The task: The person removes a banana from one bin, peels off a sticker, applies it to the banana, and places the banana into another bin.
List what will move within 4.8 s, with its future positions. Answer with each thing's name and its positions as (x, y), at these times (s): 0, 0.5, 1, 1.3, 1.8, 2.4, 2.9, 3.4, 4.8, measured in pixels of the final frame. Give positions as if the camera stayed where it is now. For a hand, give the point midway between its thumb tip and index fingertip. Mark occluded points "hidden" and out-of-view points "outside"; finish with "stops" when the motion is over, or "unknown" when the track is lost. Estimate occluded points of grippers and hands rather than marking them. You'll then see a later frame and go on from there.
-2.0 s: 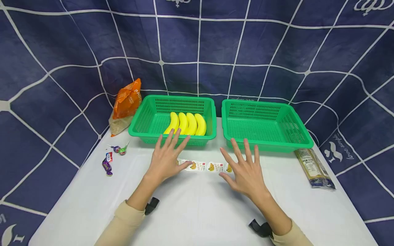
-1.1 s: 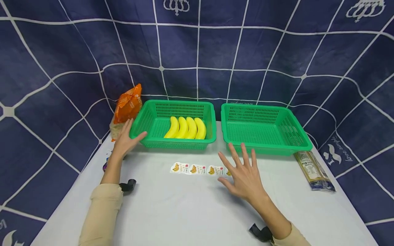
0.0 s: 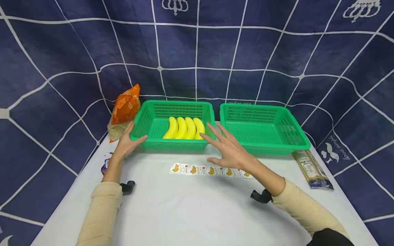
right hand: (201, 149) (179, 124) (165, 113) (166, 110) (166, 110) (167, 123) (165, 119) (166, 122) (168, 119)

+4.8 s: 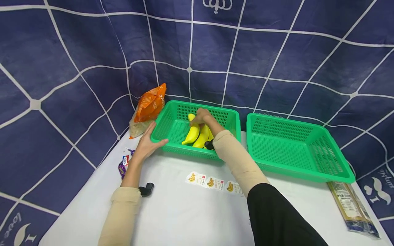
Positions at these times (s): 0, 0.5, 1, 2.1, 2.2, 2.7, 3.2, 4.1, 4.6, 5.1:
yellow banana: (194, 131) (200, 128) (213, 134) (250, 189) (250, 196) (245, 222) (246, 233) stops
right hand: (191, 123) (197, 120) (211, 124) (243, 177) (244, 181) (239, 209) (240, 220) stops

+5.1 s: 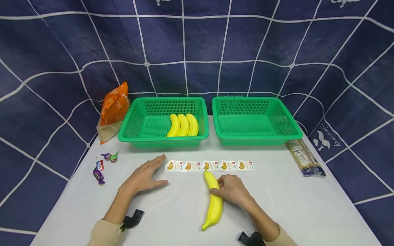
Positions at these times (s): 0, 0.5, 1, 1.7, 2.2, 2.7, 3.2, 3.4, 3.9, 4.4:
right hand: (212, 192) (211, 191) (211, 188) (171, 167) (167, 168) (169, 167) stops

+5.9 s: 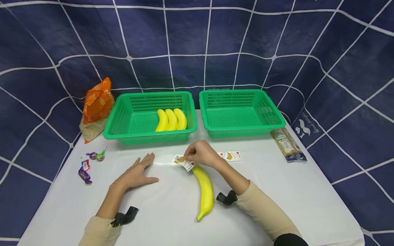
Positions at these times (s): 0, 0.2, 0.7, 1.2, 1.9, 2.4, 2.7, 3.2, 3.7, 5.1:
white sticker with banana picture: (185, 163) (188, 163) (190, 160) (194, 163) (203, 178) (204, 182) stops
left hand: (152, 169) (156, 165) (191, 181) (201, 187) stops
right hand: (182, 160) (185, 160) (187, 158) (190, 161) (203, 176) (204, 181) (204, 181) (205, 180) (206, 179) (207, 183)

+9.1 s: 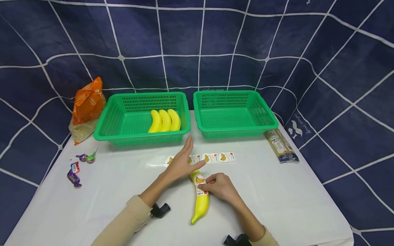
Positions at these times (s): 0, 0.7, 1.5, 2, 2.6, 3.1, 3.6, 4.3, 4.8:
yellow banana: (202, 195) (202, 195) (202, 196) (208, 193) (225, 167) (232, 137) (226, 118) (233, 109) (242, 110)
white sticker with banana picture: (201, 186) (201, 186) (201, 186) (206, 184) (223, 160) (229, 130) (223, 112) (231, 103) (241, 106)
left hand: (196, 151) (202, 125) (203, 119) (203, 121) stops
right hand: (200, 189) (199, 190) (200, 191) (205, 187) (223, 162) (229, 133) (223, 113) (232, 104) (242, 107)

